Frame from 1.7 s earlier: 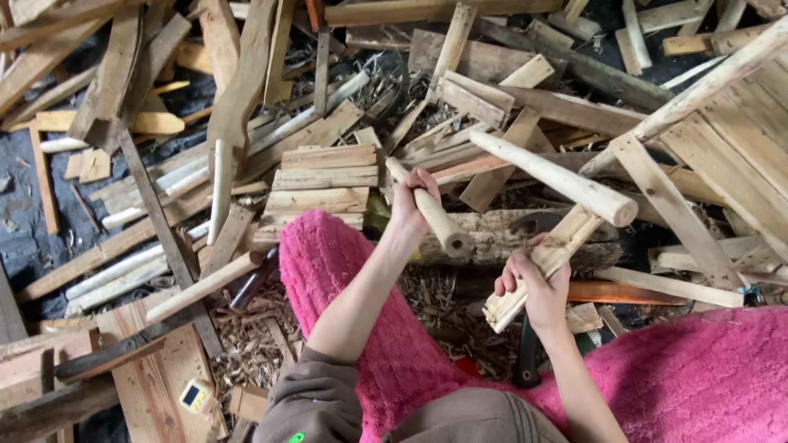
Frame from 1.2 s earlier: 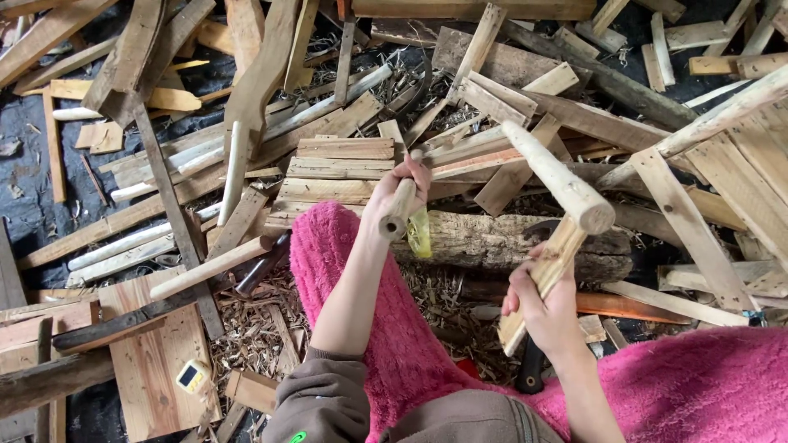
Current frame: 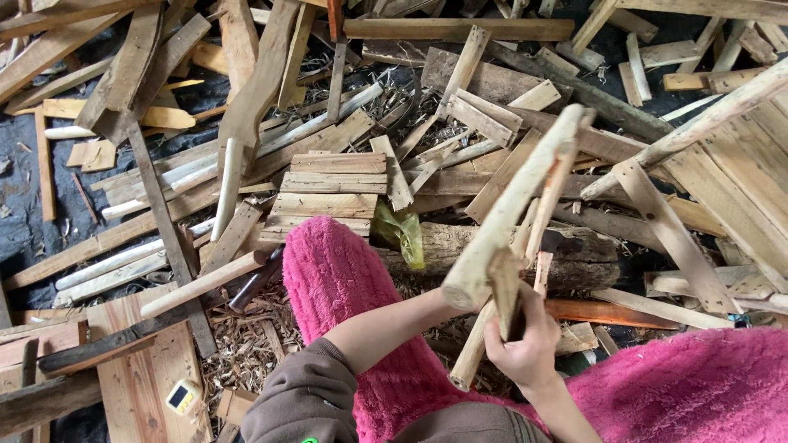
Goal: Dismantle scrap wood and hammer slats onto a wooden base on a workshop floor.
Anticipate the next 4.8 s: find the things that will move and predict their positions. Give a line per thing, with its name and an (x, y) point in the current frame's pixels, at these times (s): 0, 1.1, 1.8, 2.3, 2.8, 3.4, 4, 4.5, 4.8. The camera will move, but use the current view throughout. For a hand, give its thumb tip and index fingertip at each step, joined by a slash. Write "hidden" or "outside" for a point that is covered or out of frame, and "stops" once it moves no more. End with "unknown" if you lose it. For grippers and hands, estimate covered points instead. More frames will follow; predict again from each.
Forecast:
wooden frame with two round poles: (523, 215) (497, 158) (421, 111) (356, 105) (401, 97) stops
short flat wooden slat: (505, 290) (536, 362) (621, 356) (614, 345) (598, 247) (483, 247) (472, 253) (476, 258) (471, 246)
claw hammer with black grip: (542, 281) (542, 281) (542, 281) (542, 281) (542, 281) (542, 281) (586, 248) (624, 223) (603, 241)
left hand: (504, 254)/(509, 262) (462, 195)/(461, 197) (387, 162)/(382, 153) (371, 142)/(376, 144) (510, 244)/(533, 262) (462, 270)/(458, 270) (450, 275)/(449, 249) (447, 284)/(453, 255) (446, 270)/(450, 245)
right hand: (495, 309)/(507, 288) (553, 378)/(543, 328) (605, 400)/(600, 352) (605, 329)/(564, 307) (583, 237)/(568, 206) (521, 290)/(533, 294) (542, 269)/(542, 271) (571, 264)/(588, 237) (554, 272)/(565, 250)

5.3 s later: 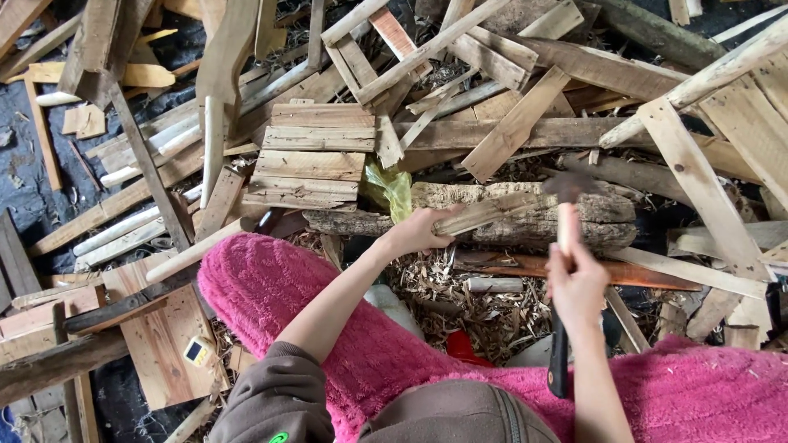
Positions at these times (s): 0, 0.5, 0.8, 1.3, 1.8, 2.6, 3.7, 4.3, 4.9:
short flat wooden slat: (484, 214) (480, 209) (482, 210) (480, 208) (477, 214) (467, 197) (518, 249) (517, 249) (513, 215)
claw hammer with black grip: (565, 273) (553, 271) (560, 266) (546, 270) stops
left hand: (454, 239)/(459, 213) (451, 236)/(455, 212) (448, 233)/(453, 211) (449, 237)/(456, 214) (443, 238)/(451, 215) (442, 193)/(445, 194) (444, 222)/(470, 254) (455, 221)/(483, 200) (448, 210)/(457, 180)
right hand: (555, 245)/(555, 231) (542, 248)/(543, 236) (546, 246)/(543, 238) (532, 245)/(536, 250) (544, 237)/(543, 221) (546, 240)/(569, 219) (592, 263)/(592, 250) (580, 277)/(571, 250) (590, 259)/(597, 232)

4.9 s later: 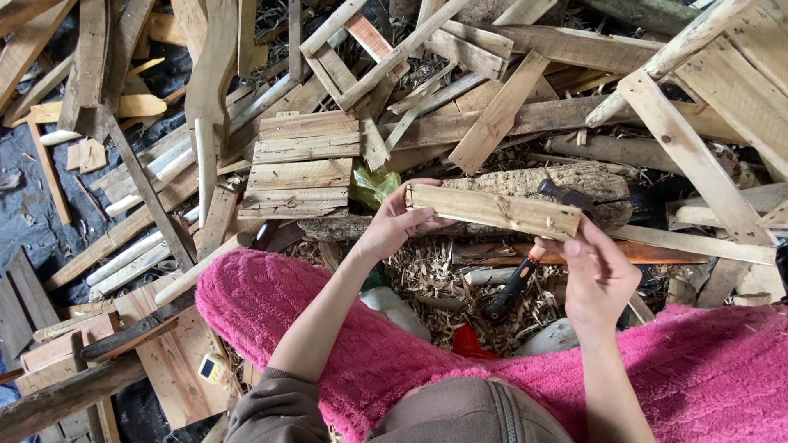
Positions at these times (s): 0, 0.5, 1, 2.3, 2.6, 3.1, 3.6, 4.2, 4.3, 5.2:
short flat wooden slat: (494, 210) (499, 210) (457, 186) (455, 188) (453, 183) (453, 179) (496, 196) (478, 216) (477, 218) (512, 203)
claw hammer with black grip: (532, 257) (532, 257) (533, 245) (534, 269) (527, 270) (521, 265) (517, 262) (486, 270) stops
left hand: (431, 212)/(438, 180) (432, 209)/(441, 190) (415, 187)/(414, 187) (414, 183)/(410, 185) (412, 181)/(408, 185) (410, 178)/(402, 181) (416, 179)/(427, 174) (427, 198)/(428, 187) (433, 200)/(435, 190) (464, 231)/(467, 210)
right hand: (573, 248)/(577, 219) (583, 226)/(579, 209) (517, 234)/(540, 242) (534, 232)/(552, 201) (521, 238)/(535, 212) (520, 232)/(535, 211) (517, 239)/(523, 243) (569, 237)/(525, 221) (531, 264)/(523, 238) (469, 263)/(478, 256)

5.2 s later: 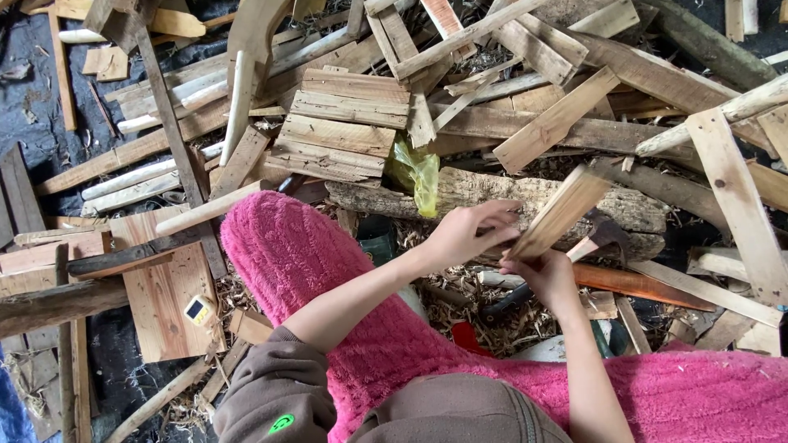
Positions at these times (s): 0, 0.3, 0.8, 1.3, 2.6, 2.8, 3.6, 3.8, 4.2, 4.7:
short flat wooden slat: (558, 215) (567, 204) (515, 215) (521, 210) (529, 163) (534, 152) (535, 147) (530, 157) (523, 157) (523, 159)
claw hammer with black grip: (560, 262) (560, 262) (558, 268) (569, 269) (584, 264) (581, 264) (603, 270) (590, 272) (589, 270) (596, 266)
left hand: (512, 231)/(518, 211) (516, 230)/(514, 236) (493, 224)/(496, 229) (504, 226)/(500, 199) (539, 155)/(519, 152) (546, 130)/(524, 127) (538, 121)/(520, 106) (533, 132)/(519, 116) (513, 132)/(499, 118) (487, 139)/(485, 133)
right hand: (499, 265)/(508, 260) (499, 249)/(508, 236) (546, 260)/(573, 271) (562, 255)/(562, 260) (566, 241)/(584, 210) (569, 239)/(586, 208) (589, 243)/(607, 221) (578, 245)/(594, 212) (576, 242)/(595, 214) (589, 236)/(609, 209)

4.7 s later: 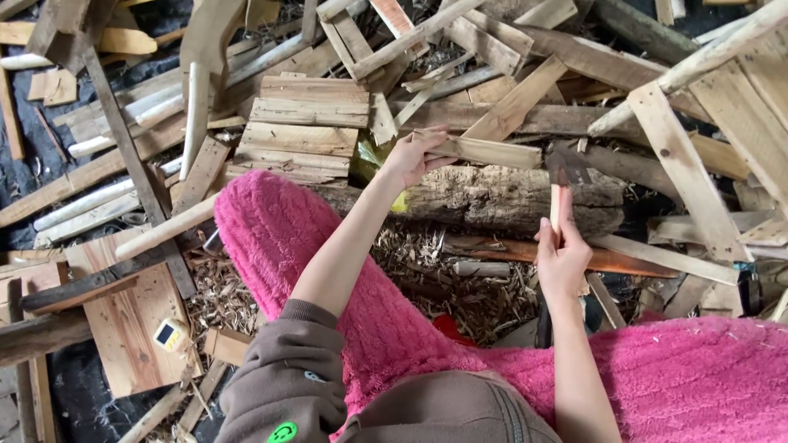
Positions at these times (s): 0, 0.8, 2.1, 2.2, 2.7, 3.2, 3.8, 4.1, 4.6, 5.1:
short flat wooden slat: (483, 151) (486, 172) (488, 174) (493, 170) (495, 170) (495, 167) (494, 166) (490, 171) (478, 162) (480, 154)
claw hammer with black grip: (554, 244) (564, 255) (562, 256) (582, 241) (582, 237) (589, 239) (572, 244) (576, 240) (552, 237) (576, 226)
left hand: (447, 134)/(444, 129) (467, 156)/(458, 162) (470, 159)/(464, 165) (474, 161)/(469, 166) (482, 160)/(477, 167) (478, 157)/(482, 170) (477, 159)/(479, 170) (473, 162)/(471, 165) (463, 152)/(461, 158) (463, 142)/(461, 150)
right hand: (550, 219)/(565, 191) (569, 217)/(586, 190) (572, 216)/(593, 193) (596, 211)/(623, 186) (594, 210)/(617, 183) (601, 209)/(624, 180) (575, 212)/(581, 204) (587, 207)/(616, 182) (548, 211)/(562, 185) (563, 205)/(572, 182)

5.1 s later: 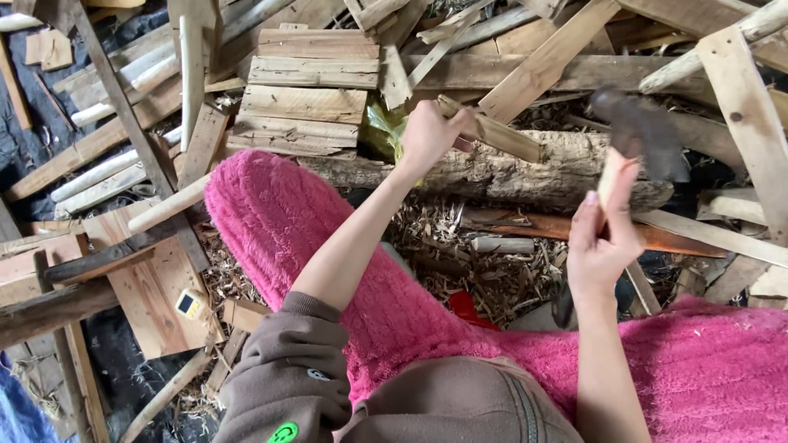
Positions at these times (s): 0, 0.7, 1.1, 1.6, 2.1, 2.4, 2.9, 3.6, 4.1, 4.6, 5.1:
short flat wooden slat: (490, 129) (475, 131) (481, 136) (482, 140) (495, 158) (502, 177) (534, 241) (535, 232) (533, 229) (543, 207) (484, 179)
claw hammer with black grip: (601, 215) (551, 214) (619, 203) (599, 218) (587, 217) (586, 216) (575, 212) (596, 198) (596, 198) (596, 198) (568, 212)
left hand: (469, 117)/(469, 125) (462, 121)/(459, 130) (458, 122)/(461, 131) (457, 134)/(457, 148) (438, 168)/(442, 163) (467, 205)/(470, 189) (493, 218)/(507, 215) (486, 188)/(498, 180) (483, 196)/(503, 181) (496, 219)/(491, 202) (475, 194)/(473, 210)
right hand: (587, 192)/(598, 165) (540, 204)/(539, 159) (607, 181)/(601, 175) (596, 185)/(604, 157) (580, 191)/(575, 196) (593, 192)/(577, 199) (578, 187)/(586, 185) (595, 280)/(588, 237) (585, 266)/(591, 229) (611, 230)/(605, 209) (546, 203)/(550, 221)

